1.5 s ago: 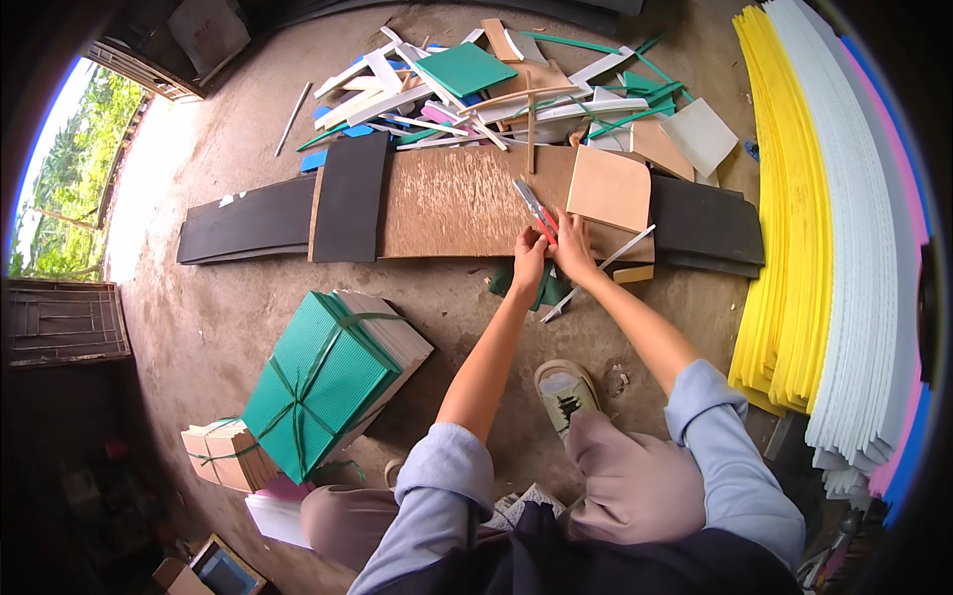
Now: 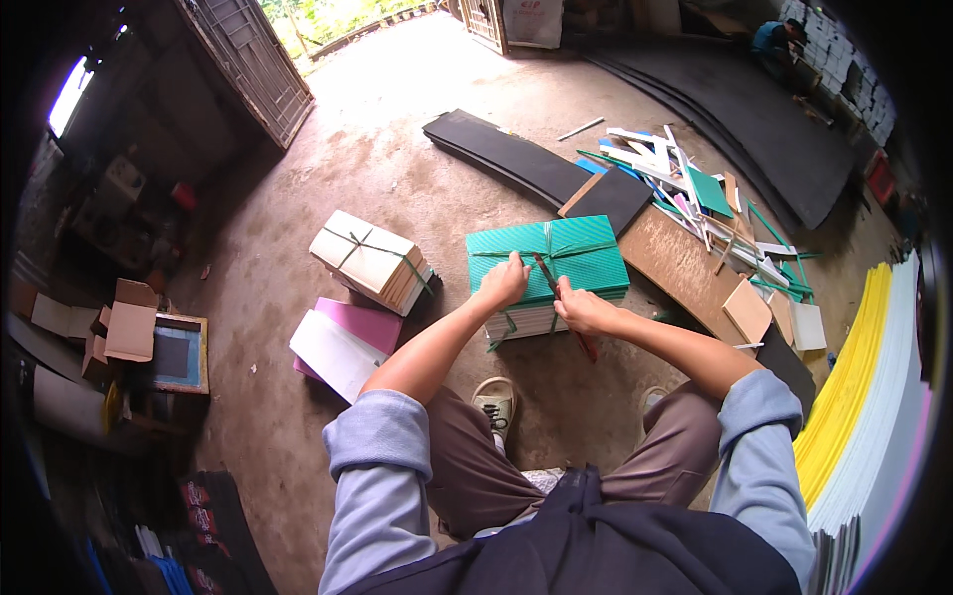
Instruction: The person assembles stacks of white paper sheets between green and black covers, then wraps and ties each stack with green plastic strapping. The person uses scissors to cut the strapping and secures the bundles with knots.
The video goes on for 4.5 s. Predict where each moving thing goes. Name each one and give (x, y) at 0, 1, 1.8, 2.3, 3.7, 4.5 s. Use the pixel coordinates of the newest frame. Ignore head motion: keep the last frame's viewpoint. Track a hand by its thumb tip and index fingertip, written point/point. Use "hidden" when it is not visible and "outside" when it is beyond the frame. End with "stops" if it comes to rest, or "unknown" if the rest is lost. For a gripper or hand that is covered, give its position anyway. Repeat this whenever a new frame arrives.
red-handled scissors: (566, 305) (552, 325) (729, 301) (746, 322) (725, 282) hidden
tied paper bundle with green cover: (546, 271) (546, 271) (546, 271) (546, 271) (543, 271) (614, 214)
short piece of green strapping: (508, 320) (530, 338) (712, 275) (743, 273) (715, 274) hidden
left hand: (531, 267)/(516, 269) (528, 267)/(523, 279) (691, 245)/(694, 238) (724, 233)/(722, 225) (528, 266)/(522, 255) (626, 183)/(592, 162)
right hand: (555, 302)/(563, 290) (534, 309)/(539, 299) (712, 314)/(723, 286) (744, 330)/(755, 321) (557, 266)/(559, 250) (641, 177)/(646, 177)

